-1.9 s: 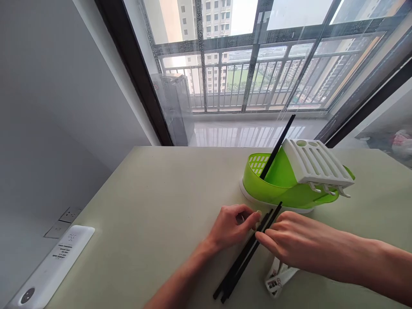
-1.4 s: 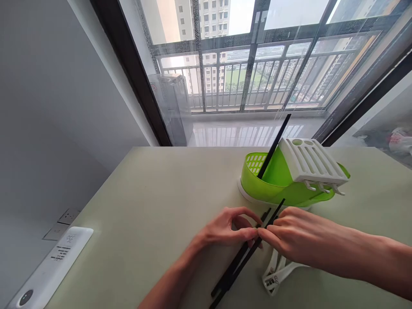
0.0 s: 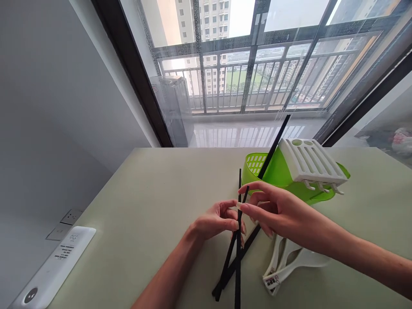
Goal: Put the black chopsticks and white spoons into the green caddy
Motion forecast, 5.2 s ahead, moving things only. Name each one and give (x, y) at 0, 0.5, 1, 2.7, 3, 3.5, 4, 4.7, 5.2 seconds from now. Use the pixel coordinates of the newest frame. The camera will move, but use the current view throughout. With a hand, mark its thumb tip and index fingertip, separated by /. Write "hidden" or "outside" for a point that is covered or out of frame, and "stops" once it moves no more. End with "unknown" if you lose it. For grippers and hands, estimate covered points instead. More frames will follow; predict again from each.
pair of black chopsticks: (237, 238) (234, 237) (257, 178) (291, 126) (265, 147) (272, 147) stops
pair of black chopsticks: (245, 247) (245, 247) (245, 247) (245, 247) (245, 247) (245, 247) (245, 247) (242, 254) (244, 238)
left hand: (237, 227)/(244, 215) (235, 229)/(241, 227) (250, 209)/(256, 206) (250, 209)/(252, 214) (249, 207)/(253, 217) (249, 205)/(253, 216) (247, 203)/(251, 213) (251, 209)/(253, 219) (265, 240)/(257, 248)
right hand: (238, 207)/(238, 198) (231, 205)/(242, 222) (252, 188)/(260, 194) (310, 96)/(316, 110) (267, 130)/(275, 138) (288, 116)/(292, 107) (282, 225)/(270, 228) (277, 217)/(273, 227) unknown

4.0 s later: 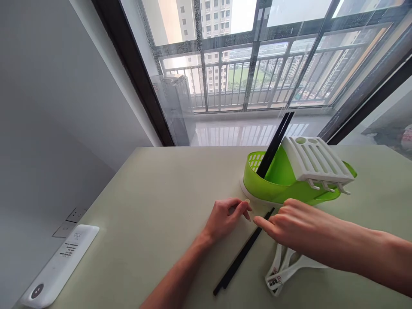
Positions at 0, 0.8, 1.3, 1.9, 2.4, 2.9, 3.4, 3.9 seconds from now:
pair of black chopsticks: (245, 251) (244, 254) (246, 238) (255, 237) (251, 227) (293, 203) (279, 207) (280, 201)
left hand: (249, 202)/(253, 212) (253, 209)/(255, 219) (267, 241)/(259, 248) (253, 244)/(256, 257) (250, 236)/(252, 252) (258, 225)/(266, 229) (265, 227)/(266, 219) (264, 226)/(265, 220)
right hand: (285, 225)/(272, 228) (279, 217)/(275, 227) unknown

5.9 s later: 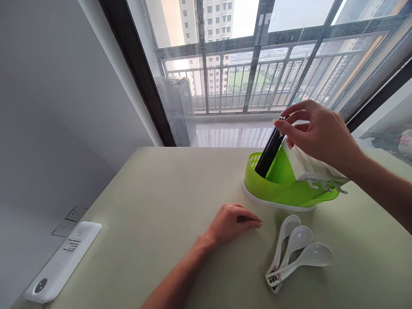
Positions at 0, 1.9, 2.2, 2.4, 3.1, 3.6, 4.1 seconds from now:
white soup spoon: (302, 259) hidden hidden hidden (289, 174) (282, 180) (283, 179)

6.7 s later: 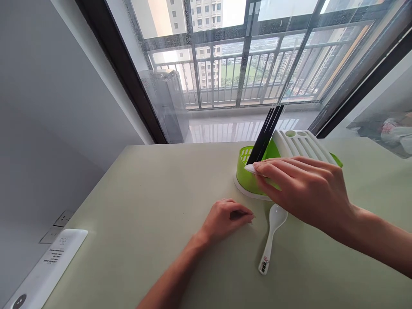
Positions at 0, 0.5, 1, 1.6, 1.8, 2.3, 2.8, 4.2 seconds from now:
white soup spoon: (272, 232) (272, 232) (272, 232) (253, 220) (237, 211) (240, 204) (249, 201) (257, 145)
left hand: (251, 218)/(255, 219) (251, 219)/(254, 218) (253, 218)/(255, 218) (238, 193)/(238, 194) (233, 188)/(231, 187) (226, 183)/(230, 194) (233, 188)/(236, 195) (256, 150)/(242, 138)
right hand: (263, 173)/(261, 178) (266, 183)/(258, 177) (281, 244)/(305, 257) (257, 233)/(260, 242) (241, 222)/(247, 232) (233, 215)/(239, 220) (241, 212)/(241, 218) (245, 199)/(243, 207)

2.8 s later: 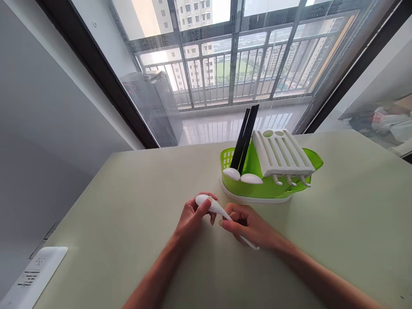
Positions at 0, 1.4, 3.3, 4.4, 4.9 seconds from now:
white soup spoon: (223, 213) (228, 154) (280, 140) stops
green utensil caddy: (268, 168) (268, 168) (271, 162) (312, 152) (312, 152)
left hand: (210, 198)/(217, 203) (229, 158)/(219, 145) (252, 186)/(239, 170) (239, 171)/(236, 166) (239, 177)/(241, 179)
right hand: (220, 223)/(223, 228) (223, 209)/(223, 216) (223, 243)/(239, 245) (221, 244)/(234, 242) (210, 236)/(226, 241)

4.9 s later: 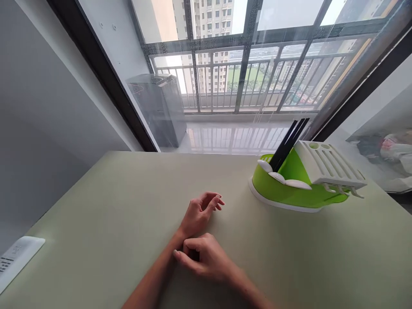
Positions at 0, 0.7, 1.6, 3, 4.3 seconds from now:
left hand: (219, 198)/(222, 199) (220, 201)/(225, 204) (221, 207)/(224, 209) (221, 213)/(225, 213) (220, 213)/(224, 214)
right hand: (177, 257)/(193, 265) (177, 257)/(194, 266) (176, 262)/(197, 271) (178, 260)/(195, 279) (175, 265)/(192, 275)

